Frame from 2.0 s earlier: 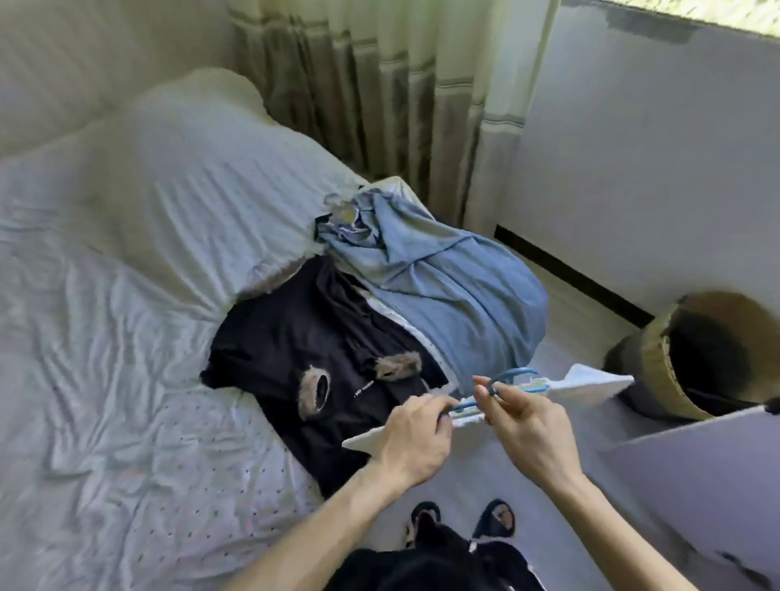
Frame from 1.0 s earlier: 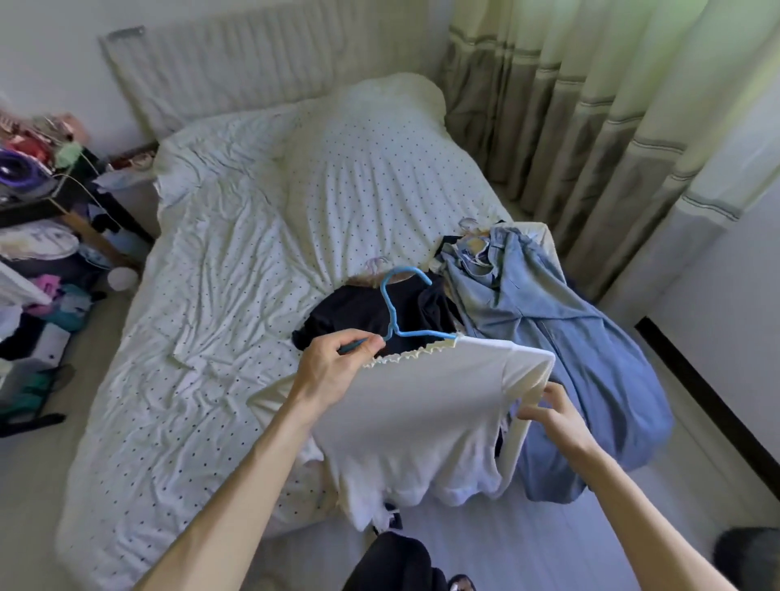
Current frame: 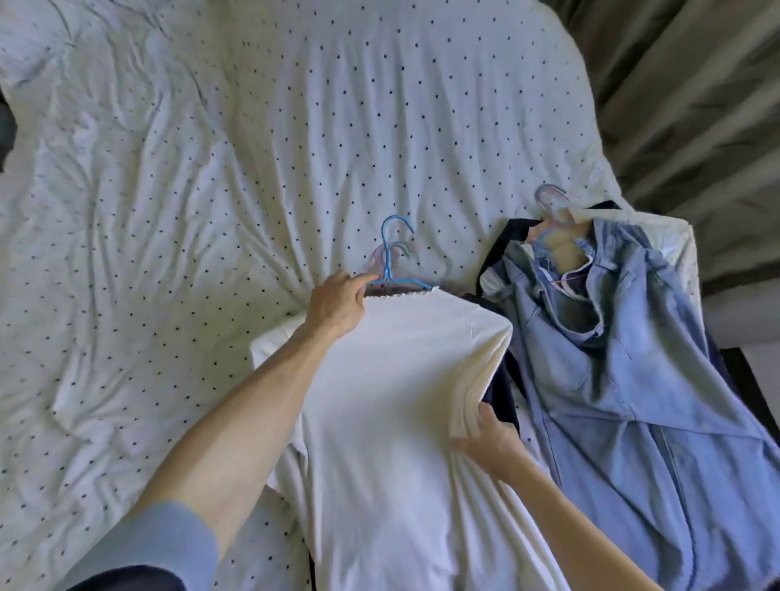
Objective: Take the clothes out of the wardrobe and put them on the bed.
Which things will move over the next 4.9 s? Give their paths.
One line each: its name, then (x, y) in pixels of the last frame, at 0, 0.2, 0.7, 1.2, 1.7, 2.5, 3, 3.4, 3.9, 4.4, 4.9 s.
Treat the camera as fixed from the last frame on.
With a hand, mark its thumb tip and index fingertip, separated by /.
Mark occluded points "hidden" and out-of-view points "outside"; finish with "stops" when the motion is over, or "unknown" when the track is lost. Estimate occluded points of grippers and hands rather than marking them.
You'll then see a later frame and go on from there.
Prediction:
left hand: (356, 289)/(374, 275) (356, 295)/(374, 279) (363, 309)/(362, 289) (509, 460)/(516, 420) outside unknown
right hand: (454, 439)/(472, 419) (441, 450)/(459, 421) (469, 442)/(474, 410) outside/(633, 540) unknown

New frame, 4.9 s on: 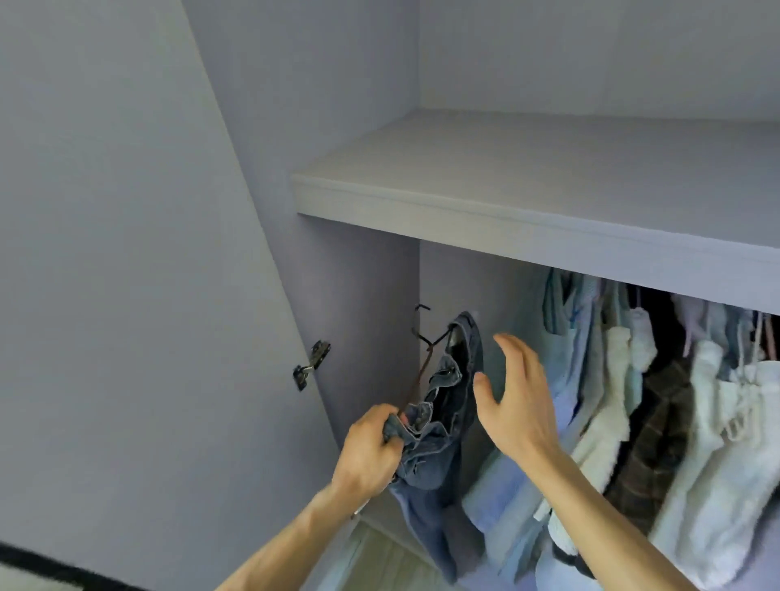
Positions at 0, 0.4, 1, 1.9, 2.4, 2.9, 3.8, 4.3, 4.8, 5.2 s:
blue jeans on dark wire hanger: (433, 463) (343, 569) outside outside hidden hidden outside outside stops
left hand: (389, 440)/(403, 433) outside unknown
right hand: (481, 369)/(498, 334) (335, 460)/(349, 400) outside unknown

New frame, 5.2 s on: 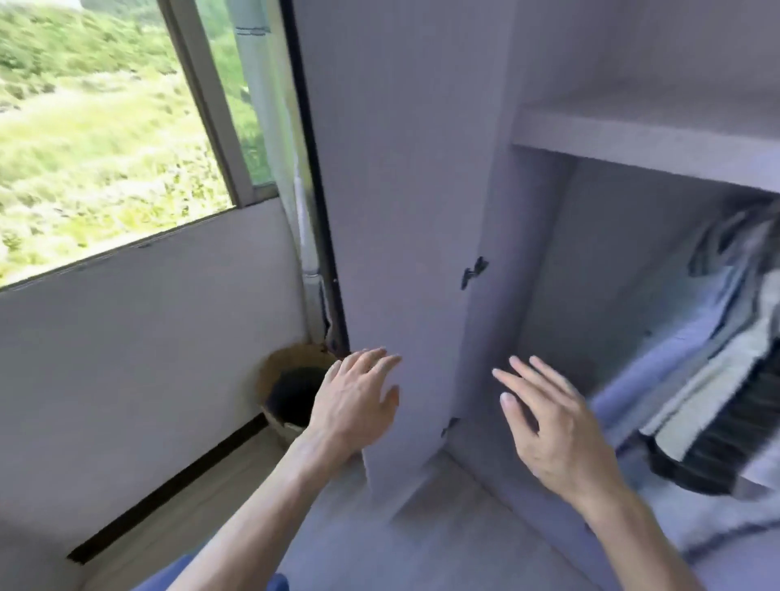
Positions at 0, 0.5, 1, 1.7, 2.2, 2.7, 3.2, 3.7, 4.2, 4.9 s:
light blue knit sweater on blue hanger: hidden (718, 266) (688, 288) (667, 312) (672, 298) (643, 299) (543, 378) (452, 578) hidden hidden
left hand: (396, 384)/(399, 349) (608, 297)/(616, 267) (707, 276)/(698, 258) (707, 258)/(705, 258) (704, 234)/(715, 217) (639, 265)/(643, 249) (508, 381)/(507, 363) outside unknown
right hand: (507, 395)/(497, 374) (779, 303)/outside outside outside outside outside (536, 328)/(530, 333) (423, 552)/(419, 563) outside unknown

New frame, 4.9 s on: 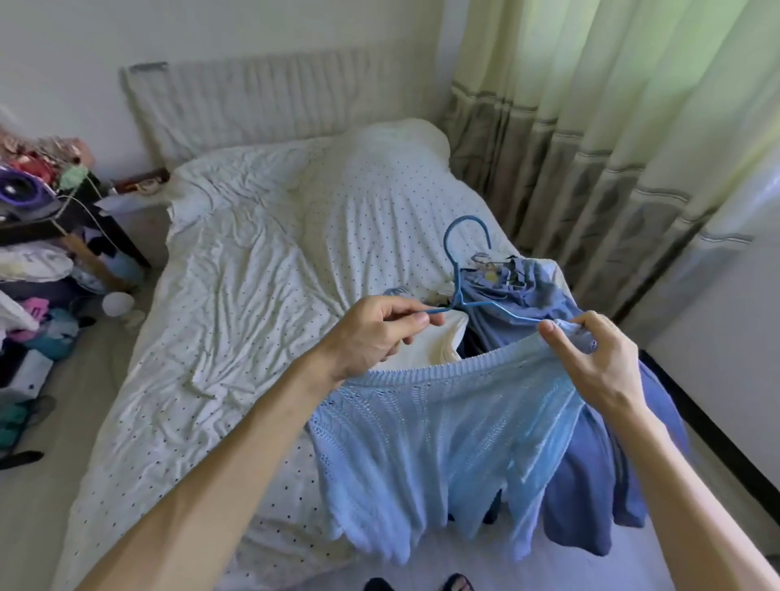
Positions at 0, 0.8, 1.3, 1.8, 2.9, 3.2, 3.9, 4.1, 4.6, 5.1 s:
light blue knit sweater on blue hanger: (439, 445) (419, 346) (412, 368) (414, 374) (664, 450) stops
left hand: (421, 316)/(439, 322) (386, 265)/(393, 267) (377, 293)/(381, 296) (384, 309)/(379, 301) outside unknown
right hand: (547, 323)/(568, 341) (467, 301)/(482, 283) (435, 347)/(440, 327) (439, 350)/(440, 336) outside unknown

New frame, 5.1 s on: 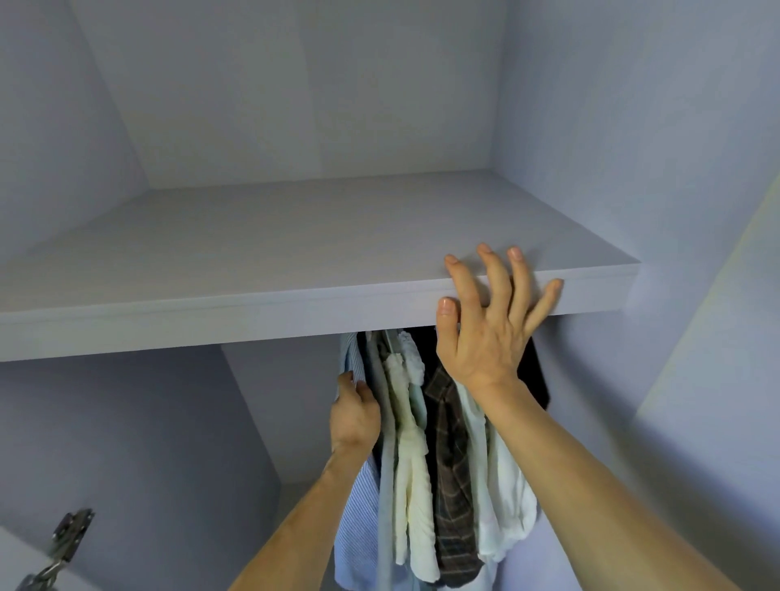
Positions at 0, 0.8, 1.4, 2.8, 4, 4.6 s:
blue striped shirt on pink hanger: (357, 487) (327, 504) outside hidden hidden hidden
left hand: (357, 388)/(354, 379) (298, 440)/(293, 420) outside unknown
right hand: (454, 290)/(455, 252) (415, 355)/(440, 303) outside unknown

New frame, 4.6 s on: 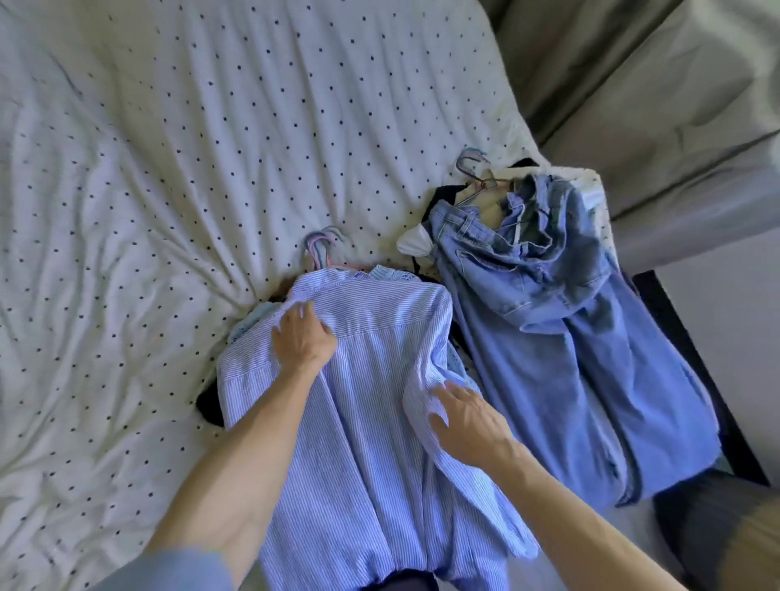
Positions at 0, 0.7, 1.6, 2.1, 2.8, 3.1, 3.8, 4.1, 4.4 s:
left hand: (323, 324)/(309, 306) outside unknown
right hand: (432, 410)/(433, 382) outside unknown

